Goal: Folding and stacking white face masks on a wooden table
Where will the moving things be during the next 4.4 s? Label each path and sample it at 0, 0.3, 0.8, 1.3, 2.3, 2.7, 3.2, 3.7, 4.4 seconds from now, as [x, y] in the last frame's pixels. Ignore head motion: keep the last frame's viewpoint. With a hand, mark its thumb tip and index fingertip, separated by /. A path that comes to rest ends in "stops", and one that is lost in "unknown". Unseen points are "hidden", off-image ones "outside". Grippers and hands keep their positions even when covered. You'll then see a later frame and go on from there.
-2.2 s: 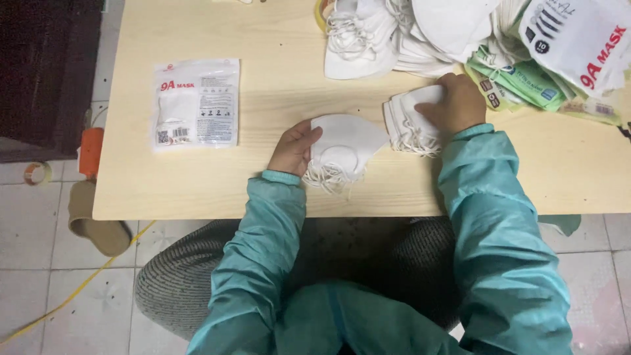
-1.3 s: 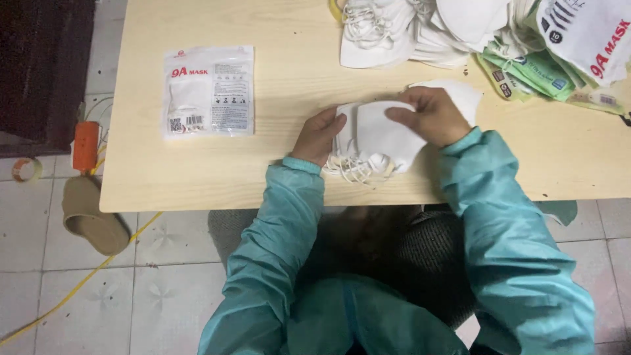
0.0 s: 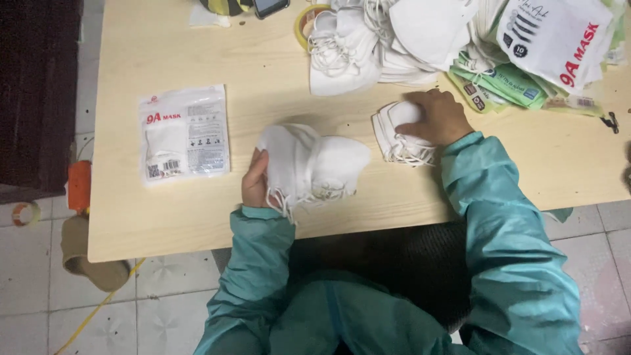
stack of white face masks: [288, 163] [283, 165] [280, 160] [312, 160] [350, 148] [356, 153] [365, 152] stops
small pile of white face masks: [402, 131] [405, 133] [424, 102] stops
bunch of white face masks: [337, 168] [337, 168] [331, 163] [402, 126] hidden hidden hidden hidden hidden
white face mask: hidden hidden hidden hidden [401, 142] [369, 149] [369, 148] hidden hidden
left hand: [266, 151]/[268, 135] [259, 155]/[260, 136] [256, 154]/[256, 134] [281, 151]/[282, 134] [333, 134]/[334, 117] [334, 131]/[341, 118] [344, 141]/[337, 110] [340, 141]/[353, 134] [342, 142]/[351, 134]
right hand: [399, 129]/[408, 97] [406, 127]/[411, 106] [336, 152]/[343, 123] [409, 128]/[414, 100] [398, 125]/[395, 121] [376, 130]/[377, 129] [413, 104]/[414, 93] [435, 113]/[448, 78] [444, 98]/[448, 82]

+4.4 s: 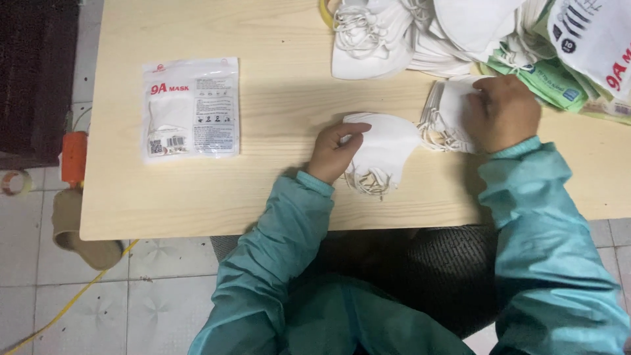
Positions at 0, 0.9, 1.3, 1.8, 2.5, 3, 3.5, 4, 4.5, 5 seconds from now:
stack of white face masks: [380, 149] [381, 153] [382, 153] [382, 153] [369, 156] [381, 159] [383, 157] [382, 153] [381, 153] [374, 159]
white face mask: hidden hidden hidden [455, 105] [421, 155] [387, 155] [387, 153] hidden hidden hidden
white face mask: hidden hidden hidden hidden hidden hidden hidden [452, 105] [450, 109] [391, 151]
left hand: [358, 139]/[368, 132] [364, 135]/[367, 131] [360, 134]/[368, 122] [359, 133]/[360, 125] [351, 128]/[358, 123] [351, 127]/[361, 126] [355, 132]/[363, 131] [354, 132]/[361, 133] [354, 131]/[361, 133] [343, 128]/[352, 130]
right hand: [472, 100]/[479, 84] [430, 108]/[433, 95] [458, 114]/[477, 77] [474, 96]/[476, 89] [412, 128]/[414, 119] [387, 131]/[390, 126] [401, 124]/[401, 115] [459, 110]/[475, 74] [468, 93]/[479, 76] [401, 129]/[405, 114]

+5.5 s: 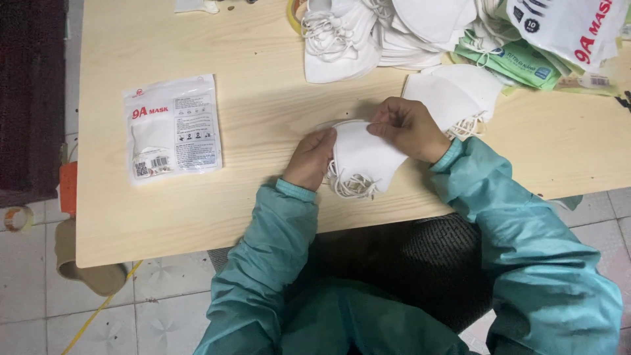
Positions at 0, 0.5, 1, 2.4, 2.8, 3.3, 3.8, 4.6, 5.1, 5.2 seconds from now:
white face mask: [368, 155] [379, 147] [369, 152] hidden hidden hidden hidden hidden hidden hidden
white face mask: hidden hidden hidden [400, 128] [366, 153] [370, 146] hidden hidden hidden hidden
white face mask: hidden hidden hidden hidden hidden [428, 96] [418, 84] [365, 143] hidden hidden
left hand: [329, 129]/[342, 136] [328, 130]/[340, 134] [336, 141]/[343, 138] [336, 139]/[341, 140] [330, 131]/[340, 131] [335, 139]/[342, 133] [332, 136]/[339, 130] [335, 137]/[338, 125] stops
right hand: [371, 132]/[374, 124] [384, 122]/[386, 114] [384, 122]/[384, 115] [420, 101]/[422, 92] [375, 132]/[377, 127] [437, 97]/[450, 71] [441, 75]/[445, 67] [463, 76]/[463, 63] [462, 91]/[475, 59] [467, 88]/[476, 60]

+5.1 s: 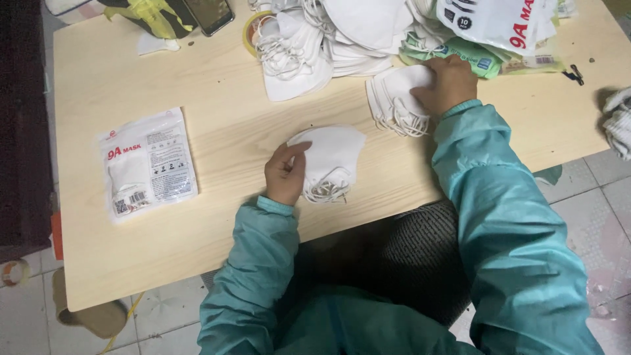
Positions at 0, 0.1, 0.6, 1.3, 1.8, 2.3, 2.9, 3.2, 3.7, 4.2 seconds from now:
stack of white face masks: [328, 160] [328, 160] [331, 161] [331, 160] [327, 156] [322, 154] [318, 155] [313, 153] [325, 160] [325, 159]
white face mask: hidden [404, 93] [384, 89] [333, 153] hidden hidden hidden hidden hidden hidden
white face mask: hidden hidden hidden hidden [401, 97] [381, 108] [379, 156] [381, 158] [332, 150] [326, 148]
left hand: [302, 154]/[309, 144] [304, 155]/[309, 146] [307, 158]/[310, 149] [304, 151]/[304, 149] [299, 153]/[295, 141] [291, 150]/[292, 140] [278, 144]/[279, 131] [274, 144]/[275, 130] [283, 147]/[288, 135] [290, 148]/[294, 134]
right hand: [419, 93]/[426, 62] [422, 90]/[425, 63] [415, 68]/[412, 63] [398, 88]/[390, 76] [413, 101]/[419, 74] [399, 83]/[408, 75] [377, 116]/[380, 106] [397, 123]/[404, 112] [340, 120]/[342, 114] [335, 124]/[335, 117]

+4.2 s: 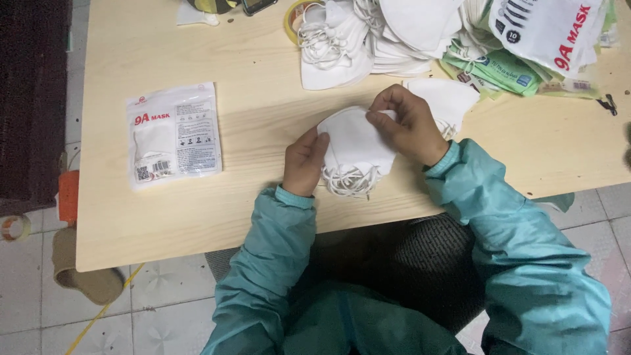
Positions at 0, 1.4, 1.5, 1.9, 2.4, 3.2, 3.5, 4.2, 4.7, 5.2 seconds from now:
small pile of white face masks: [443, 102] [443, 102] [443, 102] [443, 102] [443, 102] [443, 102] [443, 102] [423, 103] [351, 154] hidden
left hand: [319, 137]/[325, 124] [328, 140]/[325, 125] [328, 140]/[324, 124] [323, 141]/[321, 128] [321, 138]/[321, 125] [318, 134]/[324, 124] [325, 139]/[325, 126] [329, 149]/[337, 139] [323, 137]/[331, 131] [313, 133]/[309, 116]
right hand: [372, 118]/[373, 111] [425, 109]/[447, 73] [423, 111]/[448, 75] [421, 113]/[446, 77] [449, 97]/[450, 84] [375, 123]/[371, 117] [404, 101]/[401, 95] [452, 89]/[452, 74] [368, 132]/[372, 113] [380, 138]/[382, 115]

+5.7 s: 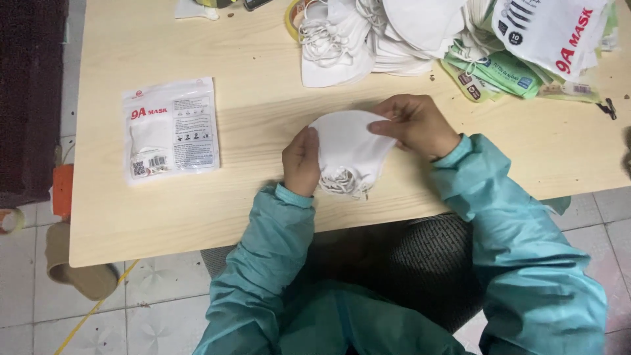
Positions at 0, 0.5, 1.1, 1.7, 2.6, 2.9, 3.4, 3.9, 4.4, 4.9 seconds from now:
stack of white face masks: [350, 158] [345, 158] [418, 106] [424, 100] [414, 100] stops
white face mask: [351, 144] [290, 119] [305, 126] [349, 139] [348, 141] [351, 142] [352, 140] [349, 139] [349, 142] [355, 141]
white face mask: hidden hidden hidden hidden hidden hidden [435, 88] [426, 91] [355, 139] [359, 138]
left hand: [312, 131]/[316, 120] [261, 127]/[271, 118] [272, 125]/[287, 112] [321, 122]/[324, 117] [320, 121]/[324, 115] [322, 124]/[327, 117] [319, 123]/[325, 114] [316, 121]/[321, 114] [322, 123]/[329, 115] [327, 128]/[332, 117]
right hand: [374, 127]/[376, 112] [347, 142]/[358, 105] [426, 118]/[437, 71] [440, 103]/[456, 71] [365, 132]/[369, 121] [381, 115]/[383, 105] [433, 100]/[457, 57] [443, 76]/[450, 69] [366, 123]/[372, 116] [416, 85]/[419, 74]

